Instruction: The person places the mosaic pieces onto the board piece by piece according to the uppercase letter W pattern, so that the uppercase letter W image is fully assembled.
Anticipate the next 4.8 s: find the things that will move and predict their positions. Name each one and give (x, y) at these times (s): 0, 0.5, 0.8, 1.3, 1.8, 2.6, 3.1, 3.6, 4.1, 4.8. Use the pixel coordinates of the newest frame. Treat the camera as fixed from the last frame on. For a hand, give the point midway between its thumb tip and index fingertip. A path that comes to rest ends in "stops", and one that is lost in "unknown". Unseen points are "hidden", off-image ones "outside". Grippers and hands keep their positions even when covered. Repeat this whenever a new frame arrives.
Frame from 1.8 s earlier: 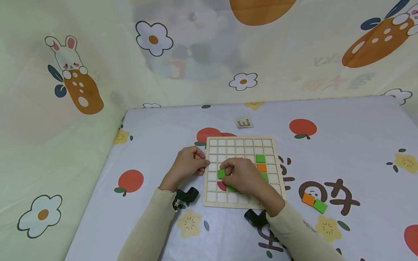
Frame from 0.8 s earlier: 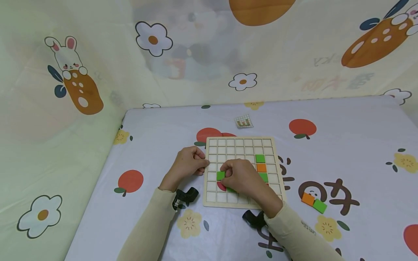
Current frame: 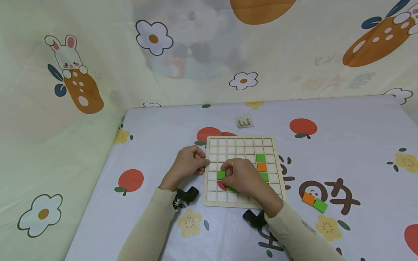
orange square mosaic tile: (309, 199) (309, 199) (309, 199) (309, 199) (309, 199) (309, 197) (304, 196) (293, 189) (290, 190) (289, 180)
right hand: (228, 174) (227, 173) (227, 170) (241, 170) (274, 175) (310, 193) (304, 194) (294, 184) (293, 187) (293, 181)

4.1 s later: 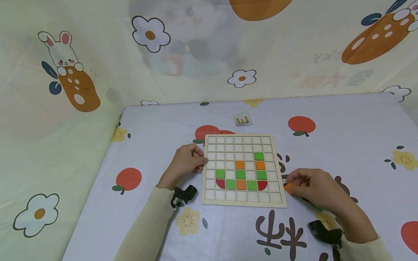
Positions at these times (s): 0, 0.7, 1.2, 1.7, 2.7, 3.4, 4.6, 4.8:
orange square mosaic tile: (288, 188) (288, 178) (263, 166) (244, 163) (226, 162) (223, 164) stops
right hand: (292, 185) (291, 179) (269, 166) (250, 164) (233, 163) (232, 165) (227, 164) (227, 164)

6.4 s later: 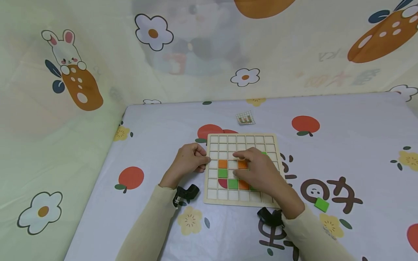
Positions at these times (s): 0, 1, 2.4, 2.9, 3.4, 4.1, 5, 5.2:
green square mosaic tile: (321, 205) (321, 205) (317, 203) (307, 204) (299, 195) (293, 192) (263, 166) (255, 162)
right hand: (241, 162) (314, 186) (316, 201) (310, 198) (302, 193) (298, 191) (267, 166) (260, 163)

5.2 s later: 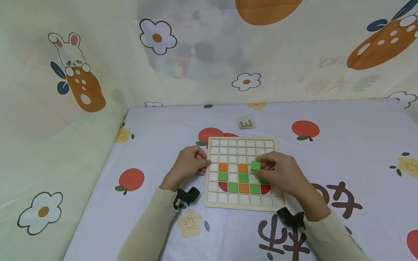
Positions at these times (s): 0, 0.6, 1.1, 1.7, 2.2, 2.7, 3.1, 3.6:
green square mosaic tile: (255, 165) (238, 159) (230, 156) (225, 157) stops
right hand: (260, 166) (244, 160) (236, 157) (232, 157) stops

